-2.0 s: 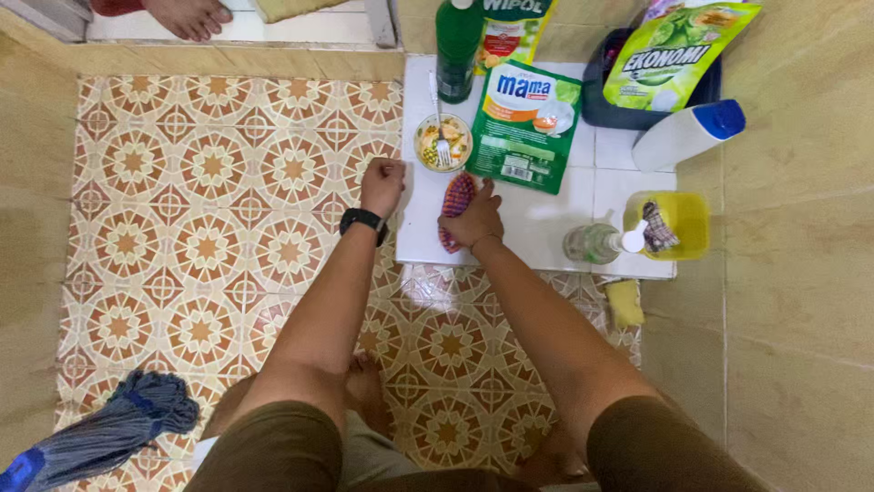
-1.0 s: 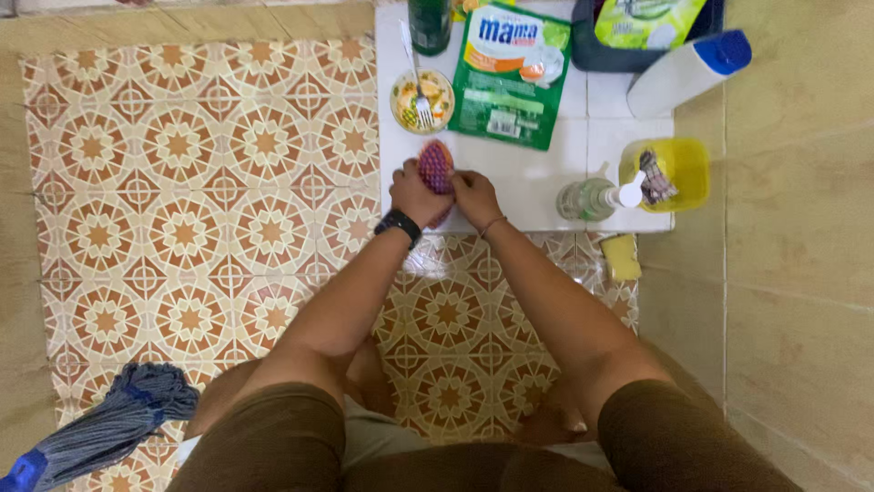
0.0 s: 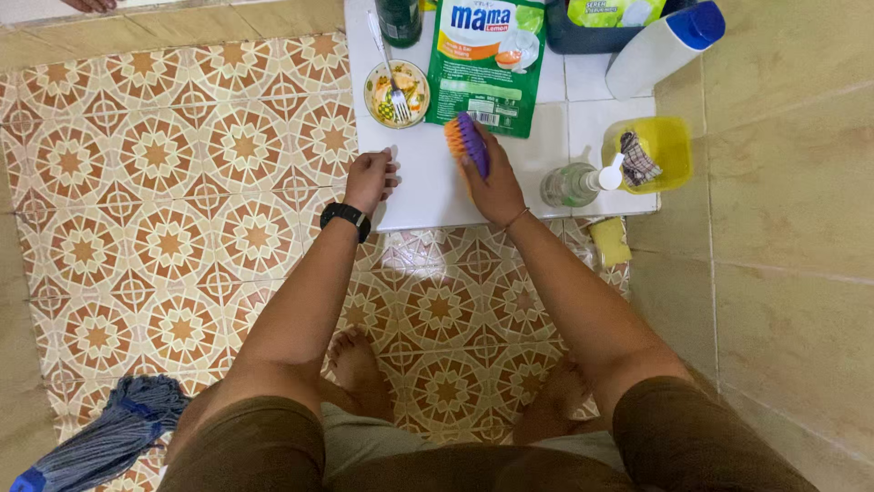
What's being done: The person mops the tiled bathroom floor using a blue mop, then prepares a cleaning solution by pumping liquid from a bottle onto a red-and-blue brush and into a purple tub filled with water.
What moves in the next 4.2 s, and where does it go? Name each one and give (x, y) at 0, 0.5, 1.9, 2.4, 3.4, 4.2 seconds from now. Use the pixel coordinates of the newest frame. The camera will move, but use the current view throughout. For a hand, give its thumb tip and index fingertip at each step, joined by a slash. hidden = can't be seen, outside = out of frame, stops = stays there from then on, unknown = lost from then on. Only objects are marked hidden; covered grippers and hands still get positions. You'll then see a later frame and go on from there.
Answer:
orange and purple scrub brush: (467, 145) (455, 161) (477, 161) (474, 166) (475, 160) (450, 160)
left hand: (388, 152)/(392, 161) (399, 159)/(400, 162) (445, 165)/(445, 160) (424, 166)/(427, 163) (419, 166)/(420, 164) (446, 162)/(441, 156)
right hand: (467, 161)/(479, 127) (452, 176)/(464, 137) (507, 144)/(465, 142) (496, 142)/(458, 148) (480, 142)/(470, 136) (464, 144)/(451, 140)

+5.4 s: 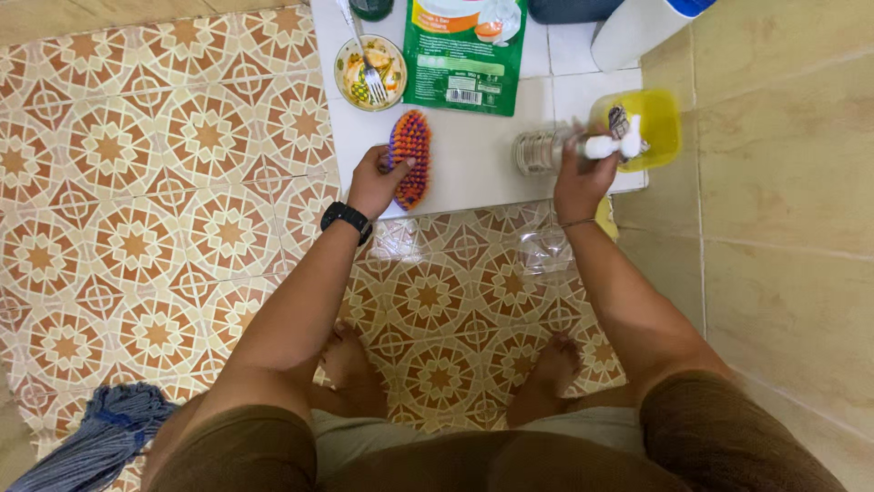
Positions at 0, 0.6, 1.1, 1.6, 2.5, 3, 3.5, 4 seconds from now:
orange and purple scrub brush: (410, 159) (417, 160) (430, 168) (423, 166) (427, 159) (440, 160) (445, 161) (447, 159)
clear soap bottle: (546, 150) (526, 139) (534, 152) (543, 116) (549, 109) (543, 115) stops
white pump dispenser head: (621, 144) (559, 109) (623, 62) (598, 75) hidden hidden hidden (560, 94)
left hand: (412, 162)/(398, 150) (416, 168)/(394, 145) (436, 142)/(425, 128) (371, 108)/(362, 96) (447, 181)/(391, 136) (451, 181)/(424, 153) (452, 186)/(425, 142) (451, 189)/(427, 146)
right hand: (567, 142)/(603, 122) (523, 140)/(568, 101) (594, 87)/(635, 40) (570, 89)/(606, 59) (571, 27)/(566, 76) (558, 31)/(563, 82) (561, 26)/(560, 66) (562, 27)/(559, 67)

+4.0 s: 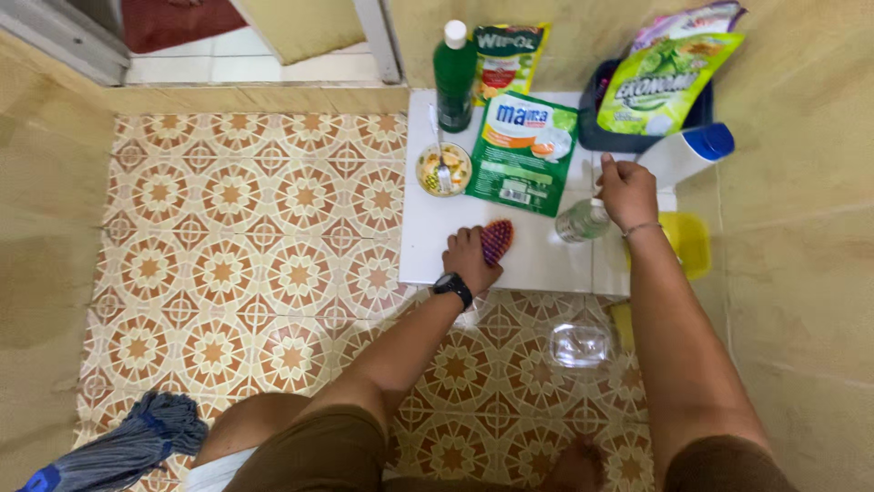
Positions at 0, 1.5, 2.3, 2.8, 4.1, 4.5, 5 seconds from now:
right hand: (602, 155)/(599, 184) (676, 153)/(727, 130) (685, 155)/(736, 122) (681, 159)/(721, 138) (710, 134)/(752, 108) (696, 151)/(732, 128) (690, 164)/(728, 143)

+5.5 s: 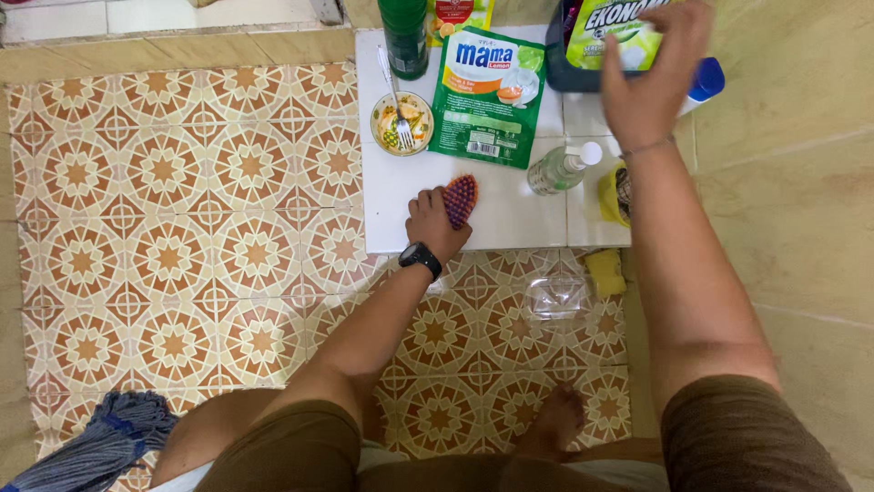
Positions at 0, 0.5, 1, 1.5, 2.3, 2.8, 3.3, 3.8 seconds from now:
orange and purple scrub brush: (459, 202) (457, 201) (453, 202) (454, 201) (441, 206) stops
clear soap bottle: (554, 171) (554, 171) (551, 164) (580, 128) (521, 162) (523, 147) (530, 151) (535, 158)
white pump dispenser head: (590, 153) (590, 153) (619, 119) (629, 106) (556, 135) (557, 132) (559, 131) (561, 156)
left hand: (464, 230)/(443, 192) (460, 226)/(441, 190) (459, 227)/(438, 189) (460, 227)/(440, 190) (538, 186)/(519, 129) (533, 182)/(528, 126) (527, 179)/(529, 126) (537, 188)/(541, 130)
right hand: (619, 56)/(651, 24) (541, 122)/(566, 79) (606, 126)/(610, 123) (626, 125)/(608, 115) (534, 149)/(547, 122) (531, 160)/(549, 121) (549, 163)/(543, 124) (567, 161)/(553, 156)

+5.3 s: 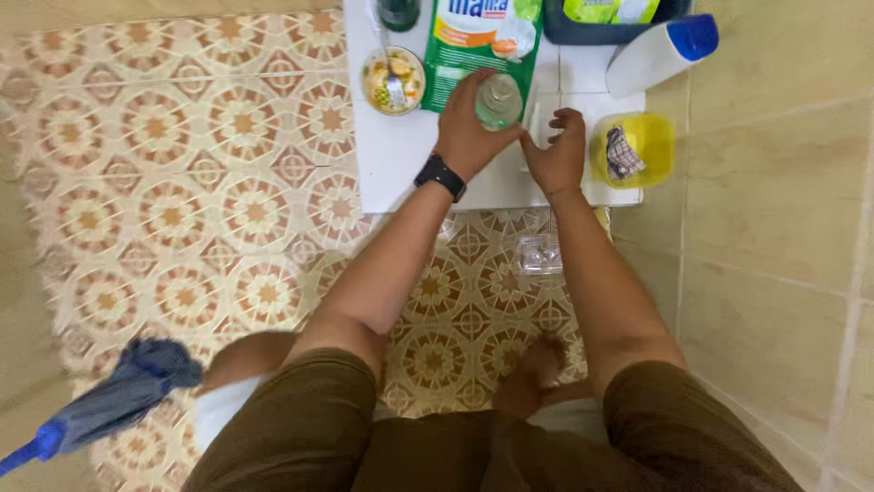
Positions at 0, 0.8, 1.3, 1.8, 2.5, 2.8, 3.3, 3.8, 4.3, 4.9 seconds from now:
clear soap bottle: (498, 102) hidden hidden outside outside outside outside outside outside outside

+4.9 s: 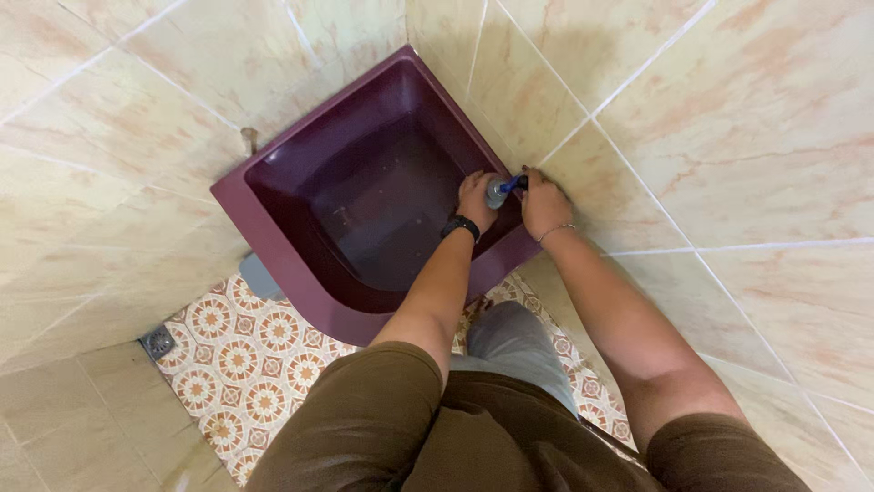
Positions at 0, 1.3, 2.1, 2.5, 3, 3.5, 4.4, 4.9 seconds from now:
clear soap bottle: (494, 194) (498, 194) (497, 192) (497, 194) (496, 195) (496, 195) (495, 197) (476, 202)
left hand: (492, 214)/(496, 176) (499, 216)/(498, 178) (498, 216)/(500, 178) (496, 215)/(500, 180) (499, 216)/(499, 179) (498, 215)/(500, 179) (498, 217)/(502, 179) (479, 218)/(470, 181)
right hand: (527, 192)/(528, 170) (518, 185)/(530, 183) (515, 178)/(528, 181) (516, 179)/(527, 195) (514, 177)/(517, 207) (514, 179)/(517, 204) (524, 193)/(530, 190) (533, 188)/(536, 185)

